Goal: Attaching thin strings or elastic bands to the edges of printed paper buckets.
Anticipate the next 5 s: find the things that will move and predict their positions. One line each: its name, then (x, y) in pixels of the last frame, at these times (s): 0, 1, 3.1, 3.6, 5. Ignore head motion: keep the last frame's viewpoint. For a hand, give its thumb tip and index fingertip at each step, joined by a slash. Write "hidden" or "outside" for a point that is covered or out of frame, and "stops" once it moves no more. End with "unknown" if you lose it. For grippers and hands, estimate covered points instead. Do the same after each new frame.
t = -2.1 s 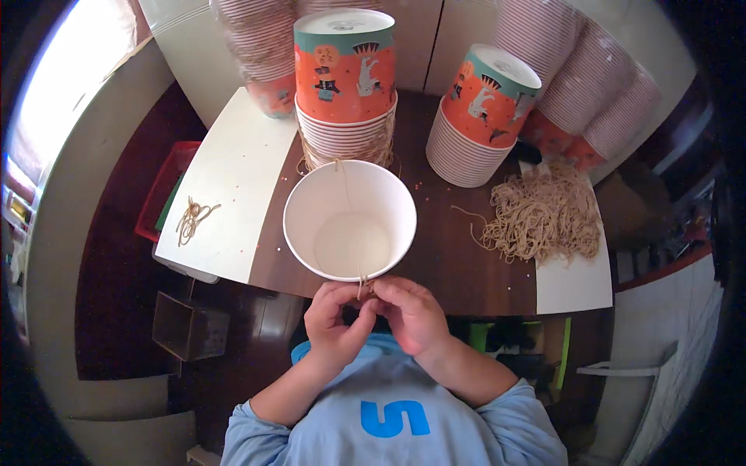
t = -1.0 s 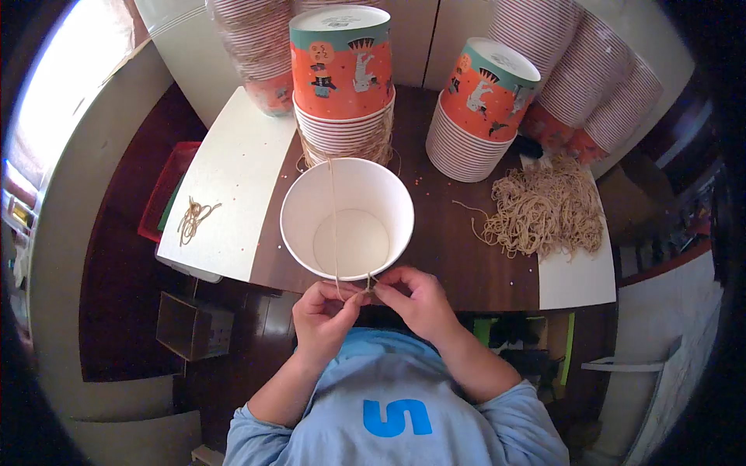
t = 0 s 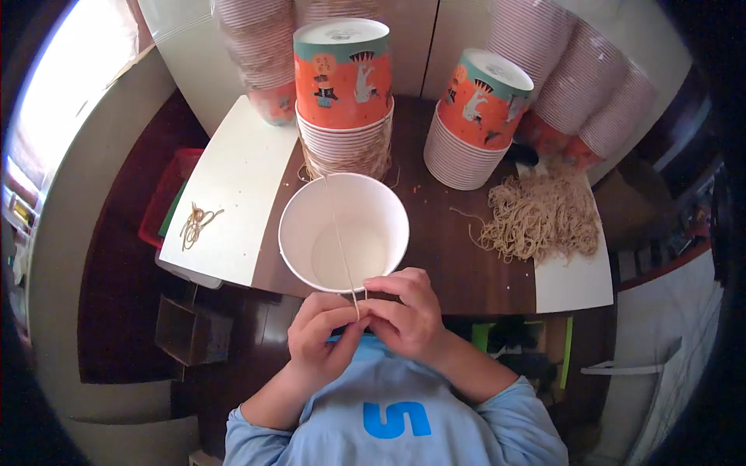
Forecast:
orange printed paper bucket: (344, 233) (337, 228) (343, 70) stops
orange printed paper bucket: (485, 100) (485, 100) (492, 79) (455, 175) (387, 246)
left hand: (363, 319)/(359, 311) (344, 346)/(352, 339) (338, 212)/(314, 181) (332, 215)/(324, 184) (426, 247)/(420, 257)
right hand: (367, 318)/(365, 303) (383, 188)/(376, 159) (505, 72)/(520, 51) (523, 184)/(504, 171) (442, 243)/(444, 235)

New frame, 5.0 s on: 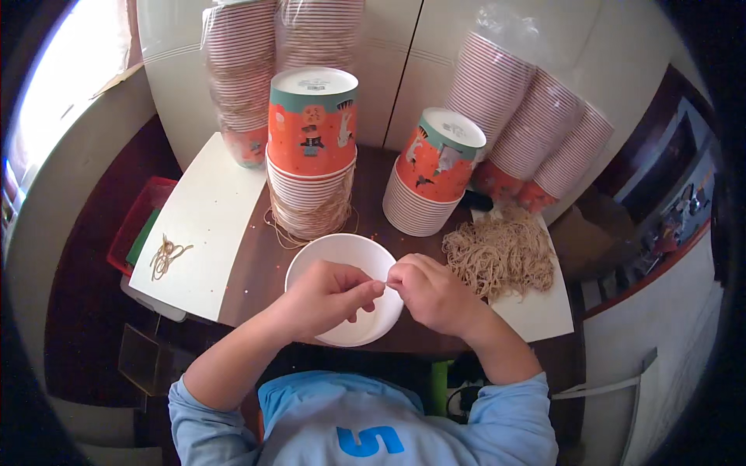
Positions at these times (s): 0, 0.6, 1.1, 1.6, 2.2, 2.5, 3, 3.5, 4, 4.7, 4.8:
orange printed paper bucket: (344, 289) (344, 289) (344, 289) (384, 299) (382, 298) (382, 298) (383, 298) (389, 283) (365, 257) (355, 257) (355, 257)
thin tan string: (386, 283) (379, 343) (427, 313) (419, 289) (420, 265) (419, 264) (416, 264) (357, 269) (332, 297) (336, 317) (334, 318)
left hand: (379, 289)/(375, 298) (366, 359)/(369, 348) (367, 368)/(388, 347) (352, 259)/(356, 248) (318, 279)/(324, 271) (321, 278)/(327, 270) (323, 278)/(329, 269) (315, 279)/(321, 285) (314, 328)/(320, 329) (335, 345)/(332, 335) (333, 340)/(325, 322)
right hand: (395, 285)/(396, 278) (386, 352)/(384, 338) (395, 365)/(393, 355) (417, 293)/(418, 290) (350, 277)/(353, 275) (350, 275)/(352, 274) (344, 276)/(345, 274) (388, 255)/(386, 245) (352, 330)/(348, 323) (340, 334)/(341, 328) (340, 335)/(340, 330)

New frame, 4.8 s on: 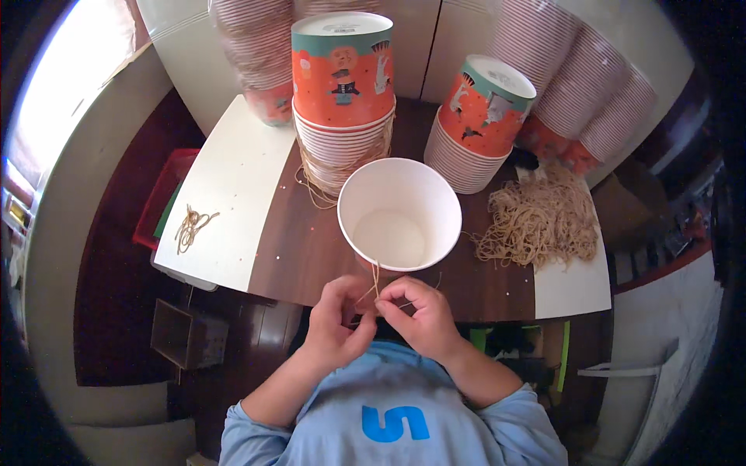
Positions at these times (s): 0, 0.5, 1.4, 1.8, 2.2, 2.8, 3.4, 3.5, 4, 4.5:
orange printed paper bucket: (399, 217) (395, 218) (348, 215) stops
thin tan string: (375, 285) (369, 277) (348, 285) stops
left hand: (373, 310)/(366, 291) (361, 288)/(364, 281) (349, 295)/(350, 293) (341, 291)/(343, 291) (345, 295)/(345, 294) (347, 302)/(348, 298) (346, 294)/(345, 292) (345, 295)/(344, 292) (351, 302)/(347, 294) (341, 296)/(336, 294)
right hand: (381, 305)/(382, 298) (388, 292)/(390, 286) (359, 285)/(345, 278) (364, 283)/(351, 279) (364, 285)/(364, 280) (357, 292)/(345, 290) (367, 282)/(353, 285) (367, 281)/(355, 285) (363, 282)/(352, 284) (372, 279)/(365, 275)

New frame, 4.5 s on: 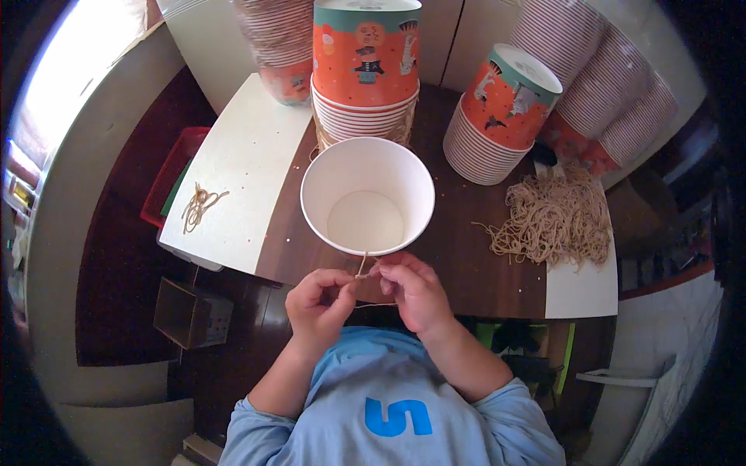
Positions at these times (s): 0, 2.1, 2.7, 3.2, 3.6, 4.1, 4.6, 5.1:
orange printed paper bucket: (367, 199) (429, 239) (435, 223) (435, 223) (435, 223) (435, 223) (434, 224) (410, 264)
thin tan string: (362, 275) (374, 279) (400, 247) (406, 260) (465, 248) (471, 250) (466, 253) (446, 289)
left hand: (352, 284)/(347, 281) (248, 300)/(261, 291) (370, 220)/(400, 207) (387, 276)/(401, 287) (394, 305)/(398, 314) (393, 311)/(395, 312) (377, 241)/(379, 211) (358, 230)/(372, 212)
right hand: (384, 267)/(377, 263) (502, 255)/(497, 241) (398, 255)/(386, 241) (425, 243)/(425, 241) (409, 318)/(390, 246) (413, 315)/(410, 302) (446, 212)/(450, 207) (462, 236)/(464, 231)

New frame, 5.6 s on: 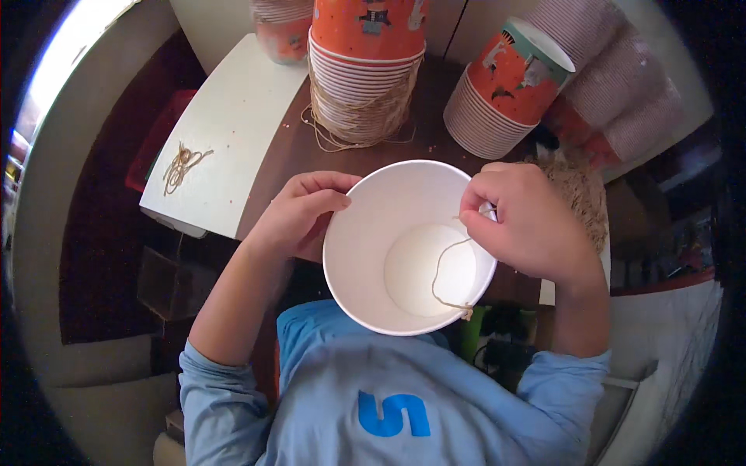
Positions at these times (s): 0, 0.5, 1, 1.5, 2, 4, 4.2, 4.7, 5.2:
orange printed paper bucket: (409, 248) (410, 251) (415, 251) (446, 229) (444, 233) (451, 193) (458, 192) (441, 211) (451, 207)
thin tan string: (437, 271) (433, 275) (440, 279) (477, 237) (513, 239) (401, 200) (390, 214) (374, 217) (379, 228)
left hand: (345, 204)/(365, 187) (348, 206)/(360, 196) (368, 199)/(359, 199) (376, 215)/(377, 204) (362, 234)/(368, 223) (335, 240)/(343, 239) (364, 216)/(369, 217) (362, 219)/(367, 224) (357, 238)/(358, 230)
right hand: (474, 216)/(477, 211) (471, 220)/(474, 214) (478, 222)/(481, 217) (479, 192)/(482, 187) (409, 226)/(408, 223) (462, 225)/(453, 203) (443, 239)/(435, 223) (435, 178)/(436, 159) (397, 242)/(402, 235)

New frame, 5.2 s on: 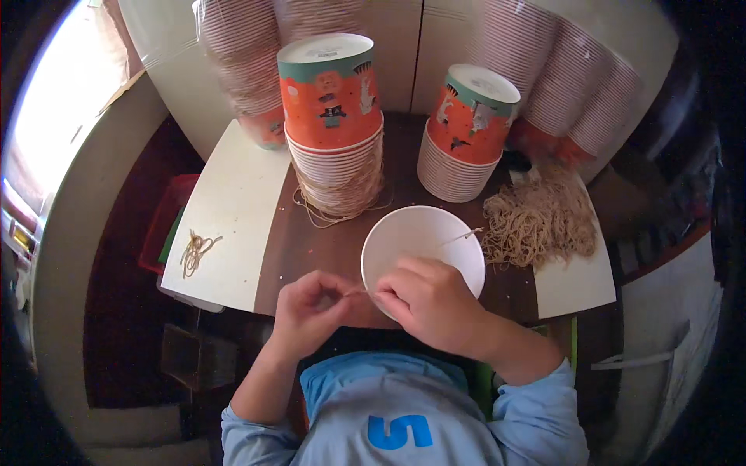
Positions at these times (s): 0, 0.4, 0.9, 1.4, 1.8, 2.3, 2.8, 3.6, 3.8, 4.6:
orange printed paper bucket: (422, 263) (412, 257) (348, 235) (338, 239) (337, 240) (338, 240) (342, 241) (339, 240) (339, 240) (341, 249)
thin tan string: (367, 291) (367, 300) (344, 292) (336, 292) (345, 294) (338, 295) (331, 293) (328, 287) (329, 288) (320, 282)
left hand: (352, 302)/(351, 295) (354, 308)/(351, 302) (344, 304)/(339, 299) (341, 311)/(333, 307) (355, 314)/(346, 307) (340, 317)/(334, 312) (333, 309)/(328, 305) (327, 304)/(327, 300) (328, 304)/(327, 301) (319, 313)/(317, 310)
right hand: (383, 300)/(386, 293) (387, 330)/(390, 328) (365, 304)/(352, 293) (365, 296)/(351, 296) (362, 299)/(346, 297) (363, 296)/(350, 292) (366, 309)/(370, 298) (367, 319)/(362, 310) (374, 311)/(370, 306) (364, 308)/(362, 301)

